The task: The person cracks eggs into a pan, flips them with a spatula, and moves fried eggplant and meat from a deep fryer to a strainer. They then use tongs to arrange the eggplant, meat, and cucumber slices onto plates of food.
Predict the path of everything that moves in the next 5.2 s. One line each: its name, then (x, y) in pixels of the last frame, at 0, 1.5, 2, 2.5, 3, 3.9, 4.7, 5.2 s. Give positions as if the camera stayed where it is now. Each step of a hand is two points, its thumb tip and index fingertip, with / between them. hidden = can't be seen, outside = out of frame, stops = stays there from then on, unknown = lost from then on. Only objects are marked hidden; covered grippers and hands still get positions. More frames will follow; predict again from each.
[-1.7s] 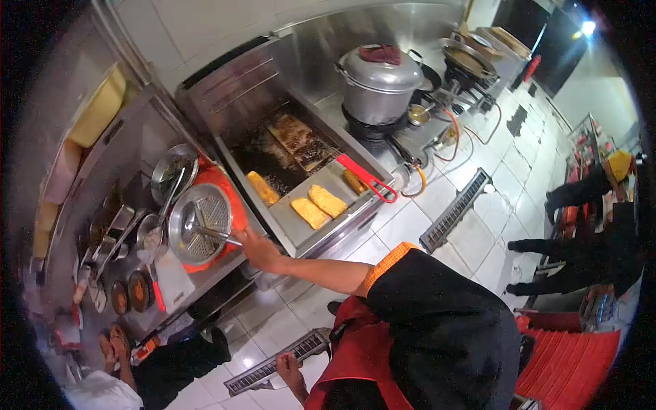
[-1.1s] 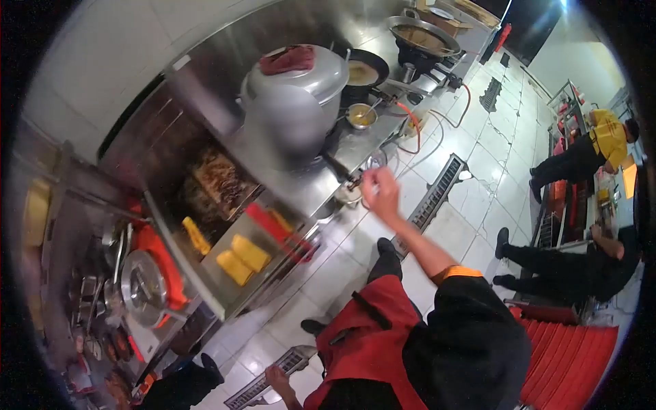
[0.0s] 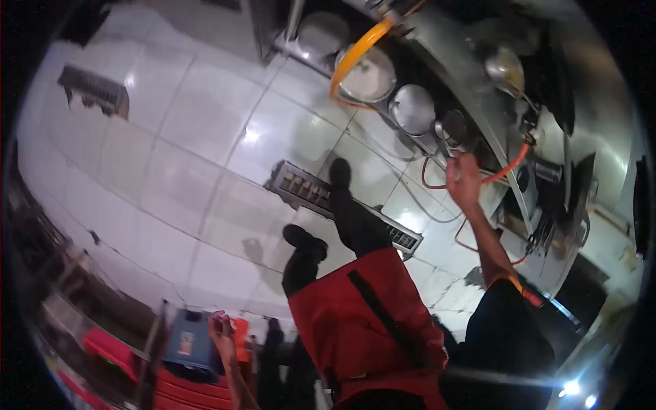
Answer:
brown egg (cracked shell): hidden hidden (561, 262) hidden (608, 106) (580, 82) (568, 76) (570, 76)
brown egg: hidden hidden hidden (605, 115) (591, 89) (576, 71) (567, 69) (569, 69)
left hand: (224, 314)/(224, 311) (275, 239)/(272, 232) (544, 269)/(552, 259) (611, 104)/(601, 107) (594, 78)/(589, 82) (581, 87)/(574, 70) (570, 80)/(568, 66) (572, 79)/(571, 67)
right hand: (452, 158)/(455, 150) (430, 95)/(427, 93) (551, 270)/(581, 237) unknown

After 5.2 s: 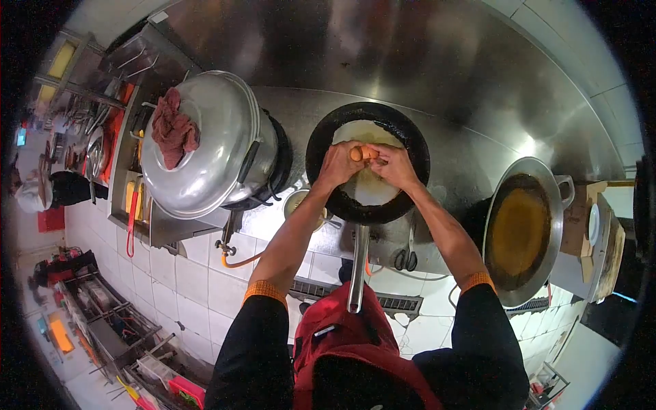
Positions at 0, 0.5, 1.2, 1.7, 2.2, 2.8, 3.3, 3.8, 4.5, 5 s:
brown egg (cracked shell): (369, 153) (369, 153) (370, 154) (371, 154) (374, 147) (365, 147) (329, 201) (300, 244) (264, 281) hidden
brown egg: (356, 154) (357, 154) (357, 154) (356, 153) (355, 151) (344, 163) (322, 224) (297, 266) hidden hidden
metal seasoning shaker: hidden hidden hidden hidden hidden hidden (439, 232) (415, 136) (438, 239) hidden
left hand: (366, 159)/(362, 143) (362, 160)/(361, 142) (364, 162)/(363, 142) (362, 160)/(363, 142) (355, 153)/(365, 136) (363, 163)/(359, 137) (323, 221)/(332, 192) (292, 266)/(304, 226) (261, 301)/(273, 266) unknown
right hand: (372, 158)/(368, 141) (373, 158)/(370, 141) (375, 160)/(371, 142) (377, 159)/(373, 141) (386, 154)/(379, 137) (380, 158)/(380, 134) (438, 240)/(446, 220) (383, 150)/(411, 133) (438, 233)/(459, 208) unknown

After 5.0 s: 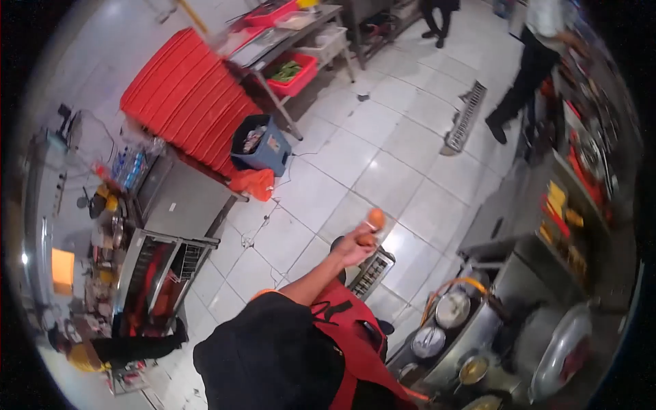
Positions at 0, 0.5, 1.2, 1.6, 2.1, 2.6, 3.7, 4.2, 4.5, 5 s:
metal skimmer ladle: hidden hidden (588, 148) (588, 148) (595, 144) (588, 197) (581, 201) (589, 217) (584, 215) (584, 207)

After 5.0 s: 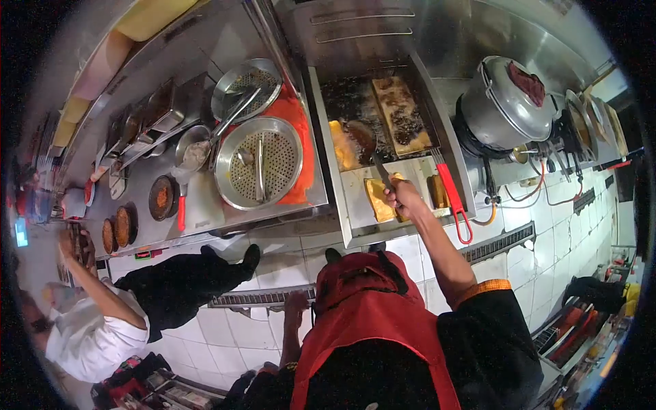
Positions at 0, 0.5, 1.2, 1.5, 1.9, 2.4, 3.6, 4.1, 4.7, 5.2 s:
brown egg: hidden (365, 216) (362, 197) (355, 195) (353, 200) (352, 201) hidden hidden hidden hidden
metal skimmer ladle: (371, 152) (370, 140) (377, 127) (364, 125) (360, 125) (359, 132) (343, 134) (358, 133) (360, 98) (368, 125)
wire fryer basket with red handle: (403, 119) (403, 119) (404, 118) (402, 117) (408, 113) (403, 116) (422, 90) (416, 87) stops
left hand: (301, 296)/(301, 290) (378, 186)/(378, 205) (379, 177)/(381, 180) (372, 176)/(375, 179) (370, 178)/(369, 186) (368, 179)/(367, 188) (363, 182)/(360, 189) (379, 187)/(380, 195) (293, 242)/(294, 242) (257, 237)/(261, 238)
right hand: (392, 174)/(387, 180) (386, 182)/(388, 184) (431, 174)/(434, 171) (437, 167)/(439, 169) (444, 172)/(448, 173) (434, 164)/(438, 167) (489, 133)/(477, 137) (370, 194)/(369, 193) (361, 135)/(374, 117) (374, 165)/(385, 150)

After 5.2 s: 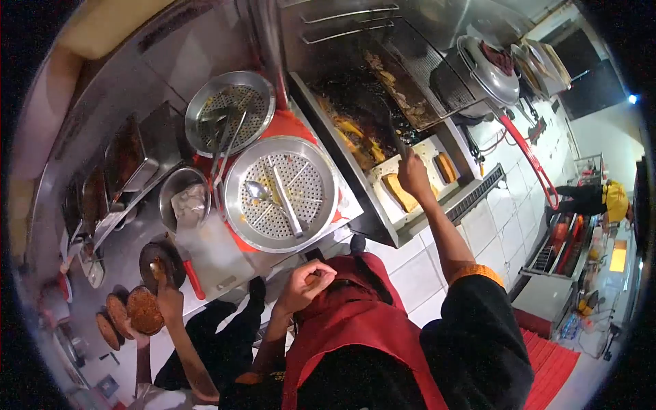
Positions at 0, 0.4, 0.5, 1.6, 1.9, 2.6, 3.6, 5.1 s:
brown egg: hidden hidden hidden (335, 295) (330, 300) (318, 309) hidden hidden
metal skimmer ladle: (390, 125) (390, 140) (391, 141) (374, 131) (356, 125) (363, 116) (374, 134) (426, 198)
metal tongs: (285, 199) (285, 199) (285, 199) (285, 199) (285, 199) (285, 199) (285, 199) (232, 229)
bunch of fried eggplant slices: (346, 128) (360, 127) (361, 127) (348, 107) (332, 105) (339, 97) (350, 109) (409, 164)
left hand: (331, 275)/(332, 273) (350, 268)/(351, 266) (353, 268)/(353, 265) (338, 275)/(338, 273) (320, 287)/(324, 285) (316, 288)/(320, 286) (289, 211)/(280, 221) (241, 242)/(243, 245)
right hand: (401, 162)/(407, 146) (411, 159)/(412, 160) (409, 159)/(408, 161) (382, 143)/(382, 148) (364, 132)/(369, 139) (384, 132)/(386, 136) (404, 151)/(403, 156) (455, 228)/(442, 225)

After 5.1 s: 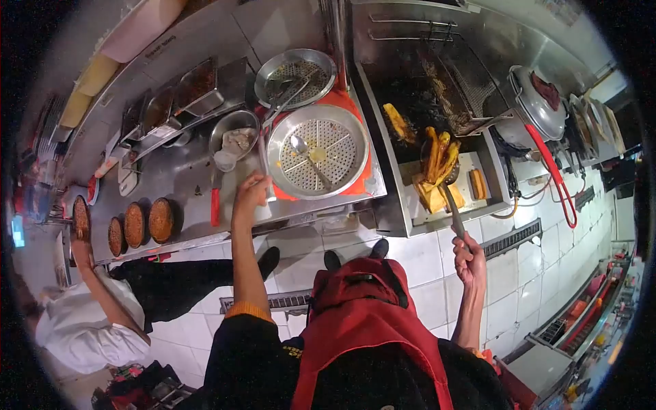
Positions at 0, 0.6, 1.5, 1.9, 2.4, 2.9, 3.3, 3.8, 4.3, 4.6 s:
metal skimmer ladle: (446, 193) (449, 201) (453, 210) (445, 196) (365, 142) (365, 140) (360, 146) (411, 98) (401, 118) (400, 120)
metal tongs: (264, 164) (285, 175) (318, 136) (310, 138) (284, 148) (282, 154) (280, 162) (272, 171) (276, 185) (281, 188)
round perforated metal strainer: (318, 151) (333, 147) stops
bunch of fried eggplant slices: (439, 159) (446, 164) (451, 176) (441, 160) (350, 134) (336, 147) stops
left hand: (268, 174)/(269, 178) (291, 185)/(284, 191) (325, 151)/(314, 145) (307, 151)/(301, 146) (284, 169)/(277, 172) (283, 174)/(277, 178) (283, 177)/(277, 182) (277, 188)/(271, 191) (280, 203)/(274, 208) (286, 205)/(282, 209)
right hand: (468, 231)/(456, 224) (466, 241)/(456, 232) (473, 260)/(463, 252) (476, 258)/(463, 248) (386, 206)/(397, 181) (380, 215)/(393, 188) (377, 209)/(385, 183) (417, 153)/(429, 132) (404, 148)/(411, 130) (405, 151)/(414, 130)

